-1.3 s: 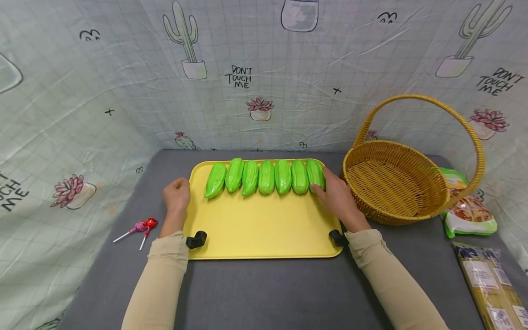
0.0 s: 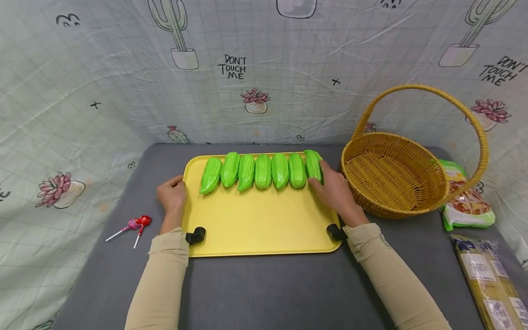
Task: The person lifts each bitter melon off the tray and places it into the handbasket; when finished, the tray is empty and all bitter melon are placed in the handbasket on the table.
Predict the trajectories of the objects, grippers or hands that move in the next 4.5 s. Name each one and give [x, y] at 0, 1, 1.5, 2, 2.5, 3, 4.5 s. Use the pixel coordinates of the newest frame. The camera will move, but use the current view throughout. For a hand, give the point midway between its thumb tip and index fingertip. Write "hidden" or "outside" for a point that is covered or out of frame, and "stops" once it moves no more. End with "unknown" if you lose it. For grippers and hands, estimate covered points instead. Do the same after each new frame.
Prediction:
green bitter melon: [314, 168] [322, 158] [341, 156] [357, 160] [377, 161] [382, 162] [385, 167]
right hand: [315, 169] [323, 163] [343, 163] [359, 166] [377, 164] [382, 163] [388, 166]

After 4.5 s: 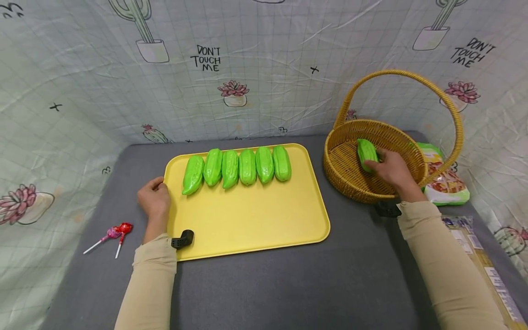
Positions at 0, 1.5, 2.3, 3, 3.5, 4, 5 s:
right hand: [370, 154] [372, 137] [338, 140] [306, 152] [290, 160] [280, 163] [281, 163]

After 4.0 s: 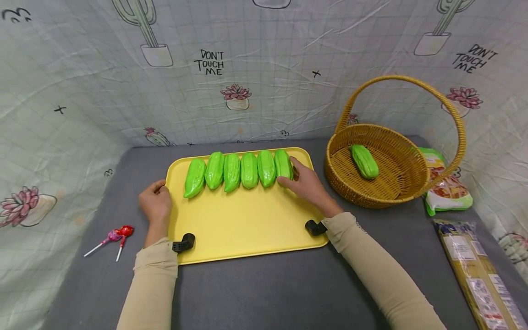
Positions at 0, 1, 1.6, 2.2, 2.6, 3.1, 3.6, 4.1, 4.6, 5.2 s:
green bitter melon: [284, 167] [284, 167] [284, 163] [289, 158] [295, 157] [314, 151] [329, 150] [340, 149] [357, 148] [370, 147]
right hand: [282, 166] [283, 167] [285, 164] [291, 160] [297, 160] [317, 155] [331, 155] [343, 153] [359, 151] [373, 148]

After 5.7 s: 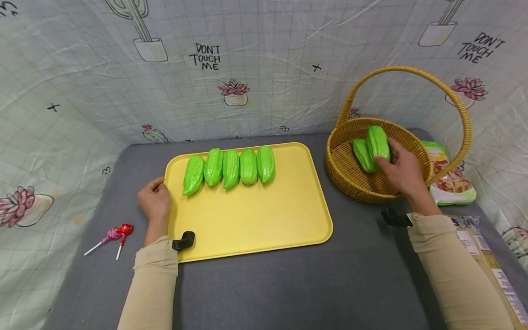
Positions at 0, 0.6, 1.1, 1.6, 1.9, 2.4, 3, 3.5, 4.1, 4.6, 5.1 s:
green bitter melon: [379, 146] [378, 146] [387, 151] [390, 158] [392, 156] [391, 162] stops
right hand: [381, 144] [382, 145] [392, 141] [391, 141] [389, 140] [379, 139] [357, 140] [328, 145] [298, 157] [277, 164] [262, 167]

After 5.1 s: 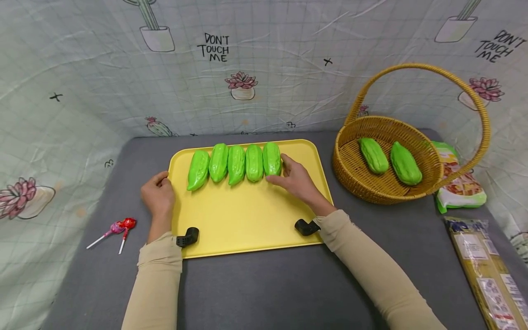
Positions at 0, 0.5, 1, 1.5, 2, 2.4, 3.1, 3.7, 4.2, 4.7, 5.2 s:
green bitter melon: [272, 160] [272, 160] [272, 159] [275, 155] [285, 150] [301, 148] [330, 144] [358, 143] [367, 144] [388, 143] [392, 146]
right hand: [268, 164] [267, 163] [270, 161] [276, 158] [287, 155] [303, 154] [333, 152] [361, 151] [371, 149] [390, 144] [393, 146]

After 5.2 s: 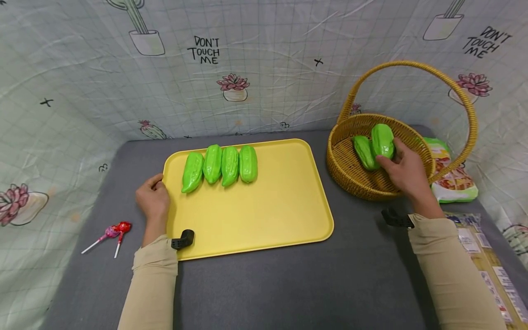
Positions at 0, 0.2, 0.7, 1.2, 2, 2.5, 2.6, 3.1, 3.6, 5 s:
right hand: [385, 143] [383, 145] [388, 144] [393, 142] [385, 138] [367, 138] [364, 138] [348, 144] [327, 148] [267, 163]

